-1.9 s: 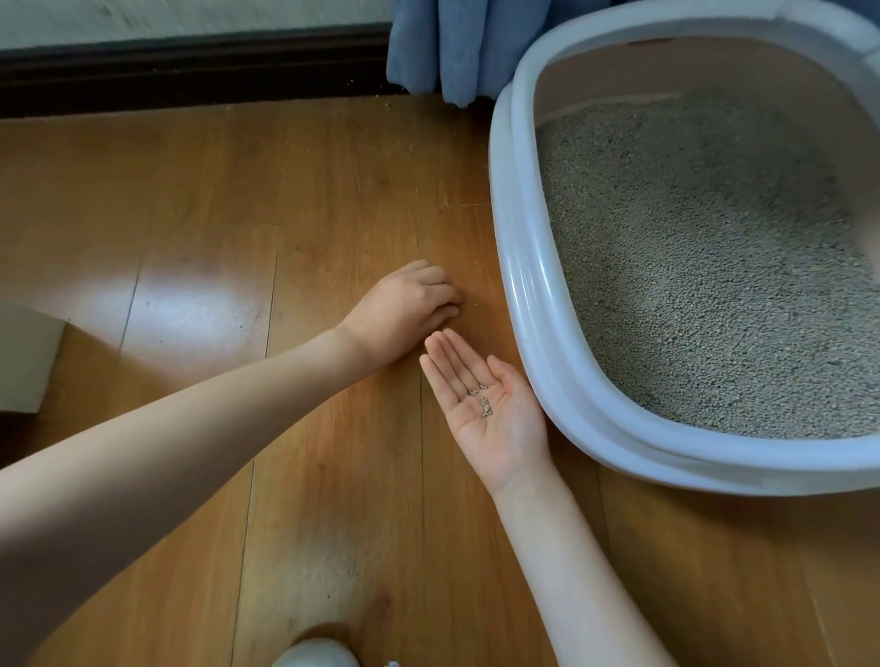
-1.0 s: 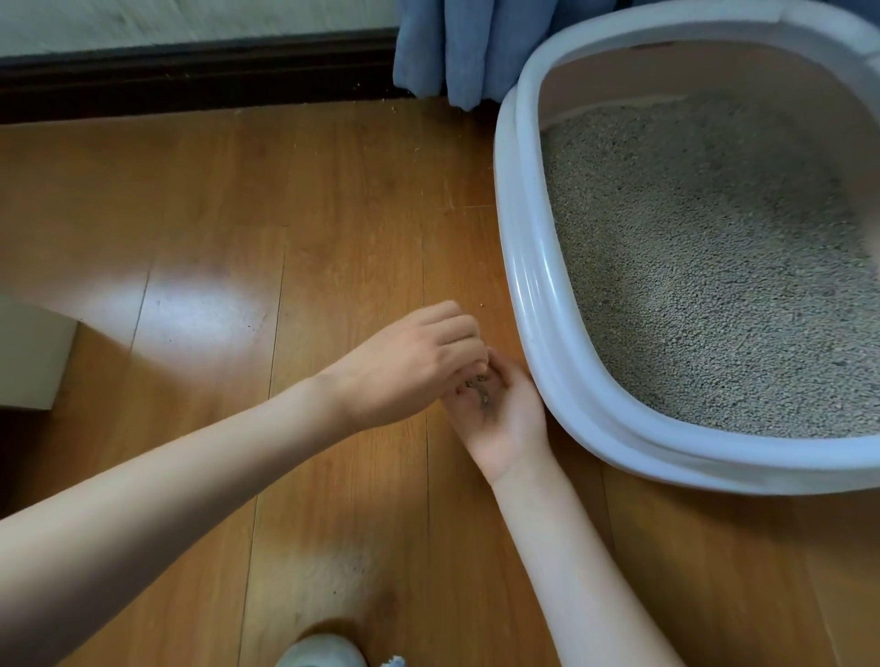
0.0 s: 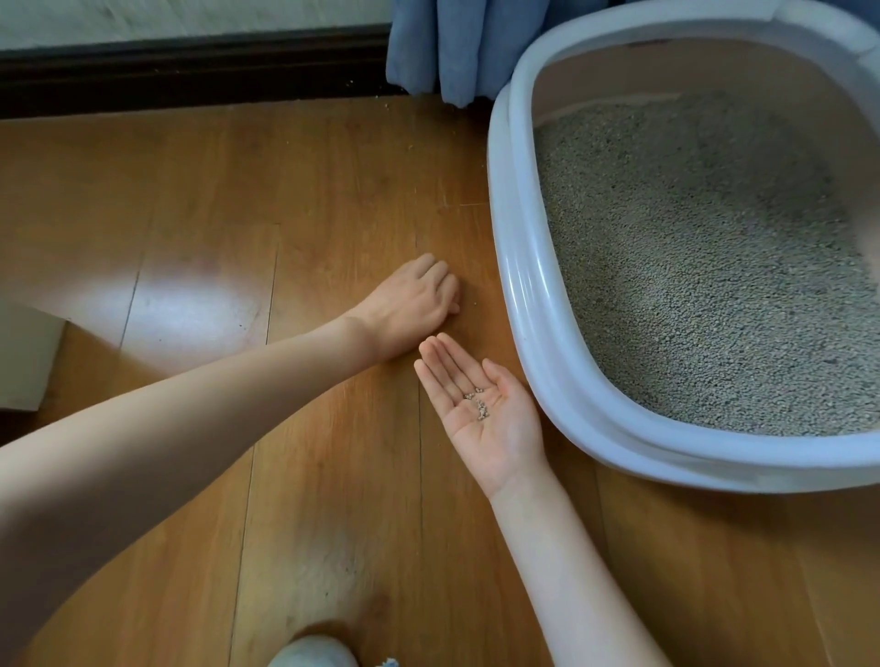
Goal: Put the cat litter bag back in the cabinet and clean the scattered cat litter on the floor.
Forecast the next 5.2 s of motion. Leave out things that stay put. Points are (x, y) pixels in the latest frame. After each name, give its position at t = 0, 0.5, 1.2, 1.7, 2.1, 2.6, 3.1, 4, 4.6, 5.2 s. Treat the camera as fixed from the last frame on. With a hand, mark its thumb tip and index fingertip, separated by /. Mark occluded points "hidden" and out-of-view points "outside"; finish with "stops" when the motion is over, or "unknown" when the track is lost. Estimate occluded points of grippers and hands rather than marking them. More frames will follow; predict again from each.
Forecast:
left hand: (458, 292)/(439, 299) (455, 333)/(455, 337) (442, 304)/(445, 276) (448, 286)/(433, 293) (470, 340)/(462, 352) (463, 306)/(467, 299) (463, 273)/(453, 283) (446, 300)/(448, 294) (467, 350)/(459, 354) (417, 432)/(415, 425)
right hand: (469, 361)/(428, 347) (471, 351)/(441, 341) (469, 361)/(425, 349) (470, 363)/(426, 349) (469, 356)/(447, 346) (465, 362)/(423, 351) (473, 362)/(432, 351) (461, 371)/(418, 357) (464, 353)/(451, 347) (475, 346)/(436, 330)

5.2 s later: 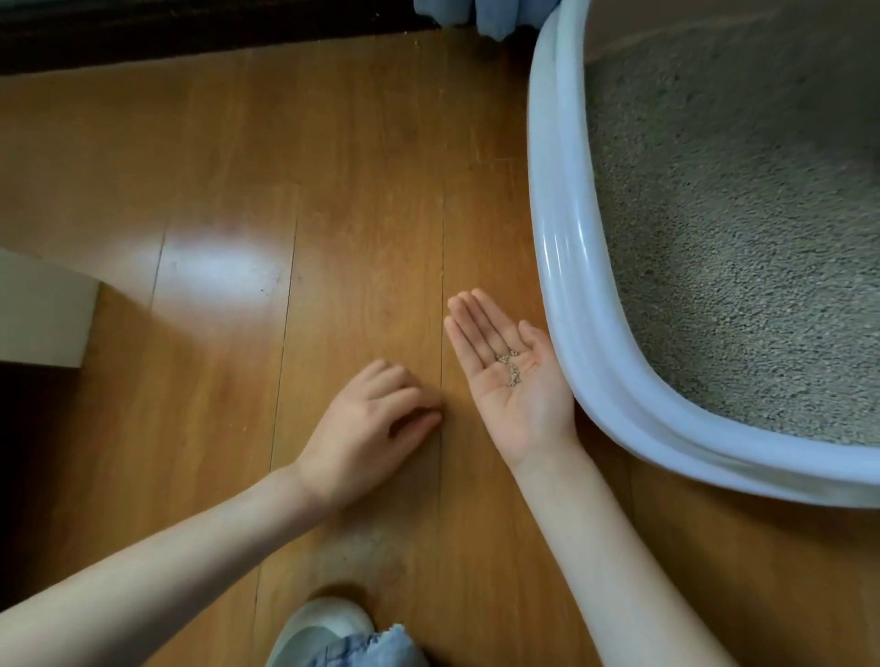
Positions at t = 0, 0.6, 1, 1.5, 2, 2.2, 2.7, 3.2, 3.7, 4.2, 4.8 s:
small handful of grey cat litter granules: (510, 369) (544, 426) (495, 400) (596, 357) hidden hidden hidden hidden hidden hidden hidden
left hand: (437, 410)/(435, 402) (462, 400)/(447, 403) (473, 370)/(467, 365) (500, 238)/(484, 214) unknown
right hand: (502, 321)/(460, 304) (544, 367)/(499, 349) (497, 355)/(441, 337) (595, 287)/(522, 234) unknown

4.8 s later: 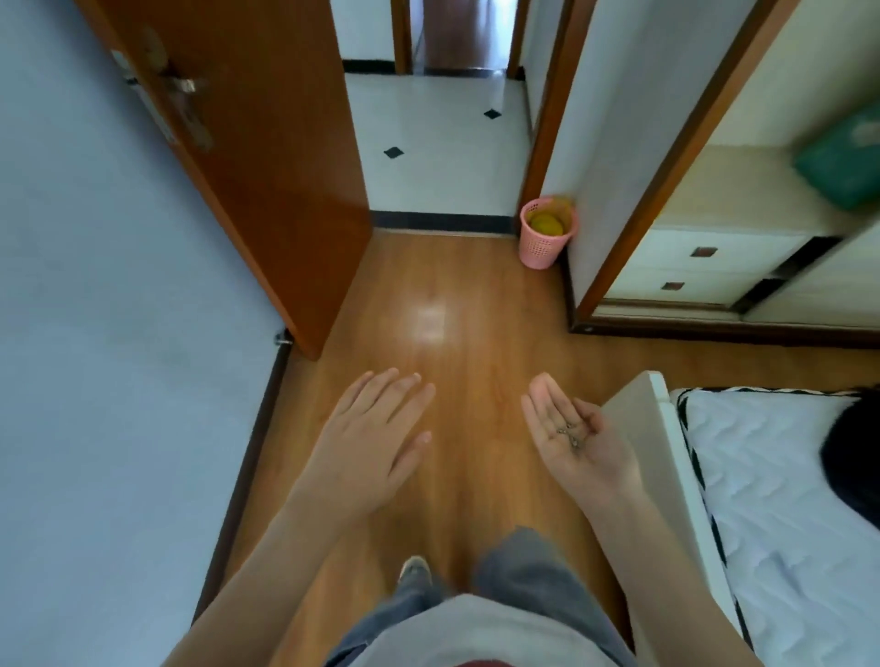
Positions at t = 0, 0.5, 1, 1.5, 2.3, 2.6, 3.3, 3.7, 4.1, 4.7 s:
small handful of grey cat litter granules: (571, 436) (610, 272) (626, 175) (613, 94) (594, 141) (569, 187) hidden hidden hidden hidden
left hand: (425, 431)/(427, 393) (514, 240)/(511, 235) (552, 133)/(551, 133) (554, 46)/(553, 58) (563, 114)/(562, 118) (551, 165)/(550, 171) (542, 212)/(546, 217) (545, 218)/(545, 223) (548, 215)/(549, 218) (555, 204)/(559, 206)
right hand: (571, 408)/(539, 388) (614, 257)/(593, 241) (635, 160)/(616, 150) (619, 88)/(610, 73) (597, 135)/(588, 132) (571, 184)/(564, 176) (545, 226)/(536, 223) (546, 225)/(538, 230) (552, 221)/(542, 226) (558, 210)/(552, 215)

